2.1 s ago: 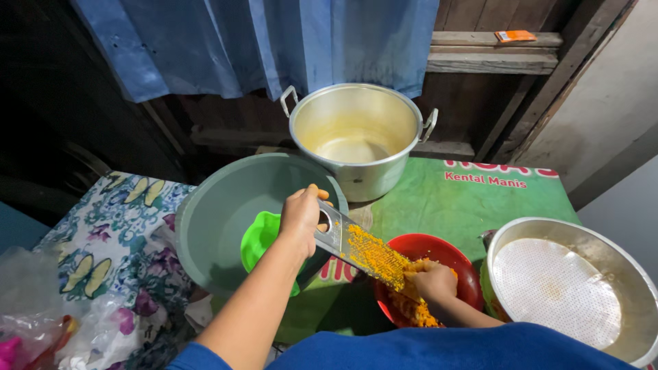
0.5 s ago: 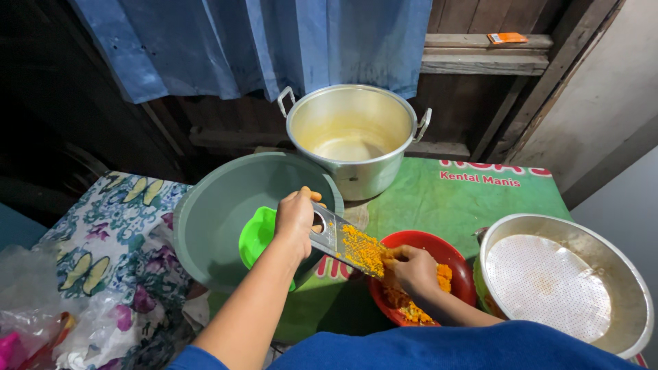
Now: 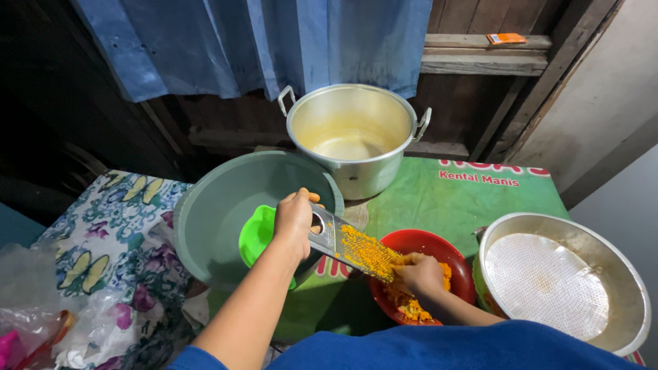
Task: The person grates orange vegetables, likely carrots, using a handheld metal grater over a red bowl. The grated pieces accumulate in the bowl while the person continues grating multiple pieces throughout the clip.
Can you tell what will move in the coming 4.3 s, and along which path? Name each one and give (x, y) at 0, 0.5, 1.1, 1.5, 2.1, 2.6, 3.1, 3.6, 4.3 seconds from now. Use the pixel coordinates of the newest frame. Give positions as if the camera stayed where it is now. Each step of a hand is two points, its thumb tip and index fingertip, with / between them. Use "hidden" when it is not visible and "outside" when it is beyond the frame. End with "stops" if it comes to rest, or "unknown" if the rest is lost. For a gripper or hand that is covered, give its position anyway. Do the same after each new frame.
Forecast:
small orange vegetable piece: (399, 262) (406, 264) (389, 255) (397, 264) (398, 260) (405, 262) (407, 264) (405, 263) (385, 256)

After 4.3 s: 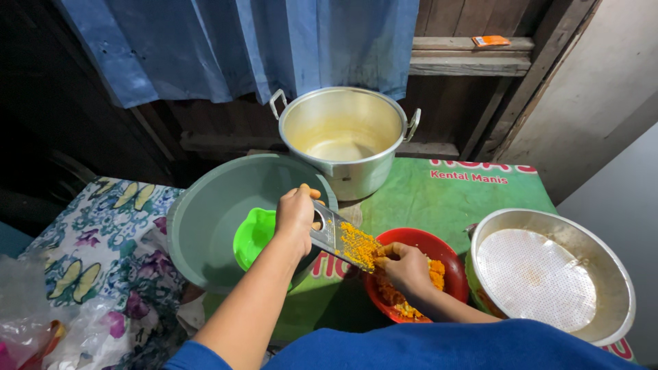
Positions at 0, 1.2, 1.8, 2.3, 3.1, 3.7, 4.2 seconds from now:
small orange vegetable piece: (379, 254) (390, 256) (380, 250) (372, 243) (382, 248) (371, 243) (378, 250)
right hand: (381, 259)/(378, 255) (393, 266)/(385, 259) (377, 255)/(376, 254) (370, 250)/(370, 249) (383, 257)/(379, 251) (369, 250)/(367, 248) (375, 256)/(371, 250)

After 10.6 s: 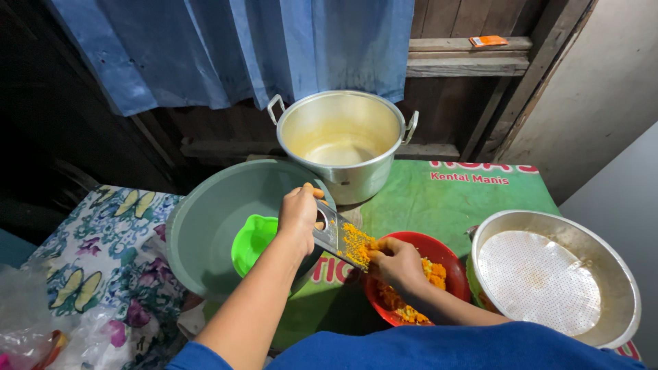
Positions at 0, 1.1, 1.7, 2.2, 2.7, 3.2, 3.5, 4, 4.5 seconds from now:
small orange vegetable piece: (373, 246) (393, 257) (382, 250) (387, 239) (401, 259) (374, 245) stops
right hand: (374, 254)/(372, 252) (389, 261)/(387, 259) (381, 255)/(378, 252) (380, 246)/(382, 238) (400, 268)/(400, 258) (375, 255)/(373, 248) (376, 252)/(374, 244) stops

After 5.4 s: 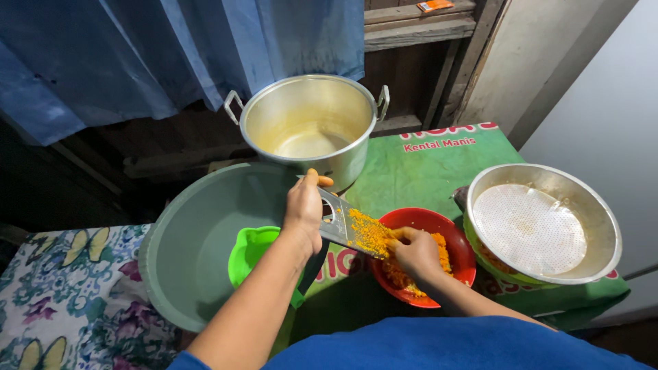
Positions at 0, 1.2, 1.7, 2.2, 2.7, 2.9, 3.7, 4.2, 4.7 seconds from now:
flat metal grater: (365, 233) (364, 233) (364, 236) (356, 234) (356, 234) (348, 232) (354, 228) stops
small orange vegetable piece: (392, 237) (382, 238) (443, 260) (430, 250) (401, 235) (376, 232) (383, 234) (379, 230) (369, 222)
red bowl: (423, 257) (423, 257) (419, 259) (406, 251) stops
left hand: (311, 170)/(329, 182) (318, 173)/(329, 181) (319, 181)/(324, 186) (305, 174)/(310, 177) (303, 187)/(316, 180) (293, 171)/(309, 184) (293, 171)/(319, 181) (294, 168)/(320, 179) (299, 162)/(324, 174)
right hand: (395, 244)/(390, 238) (382, 242)/(379, 243) (440, 258)/(444, 254) (428, 253)/(430, 250) (402, 238)/(401, 233) (373, 231)/(370, 227) (380, 235)/(376, 233) (376, 233)/(372, 231) (369, 226)/(367, 224)

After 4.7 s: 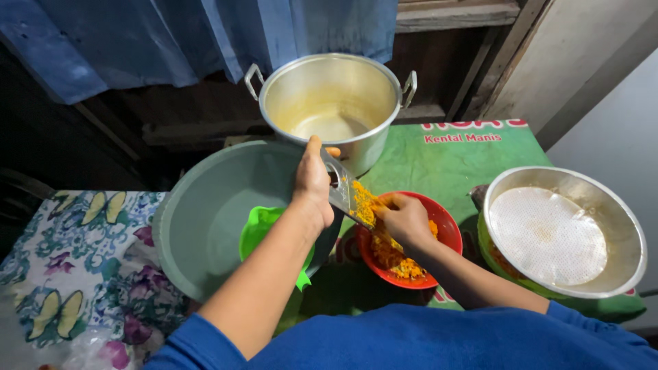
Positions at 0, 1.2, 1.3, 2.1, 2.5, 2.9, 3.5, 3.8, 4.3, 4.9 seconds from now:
small orange vegetable piece: (378, 206) (392, 214) (387, 209) (386, 203) (388, 205) (387, 204) (378, 200) (390, 209) stops
right hand: (378, 210)/(376, 207) (388, 216)/(386, 215) (383, 211)/(382, 209) (382, 207)/(379, 204) (384, 208)/(382, 205) (389, 209)/(382, 201) (380, 208)/(378, 202) (386, 215)/(386, 209) (385, 210)/(381, 203) (384, 211)/(383, 208)

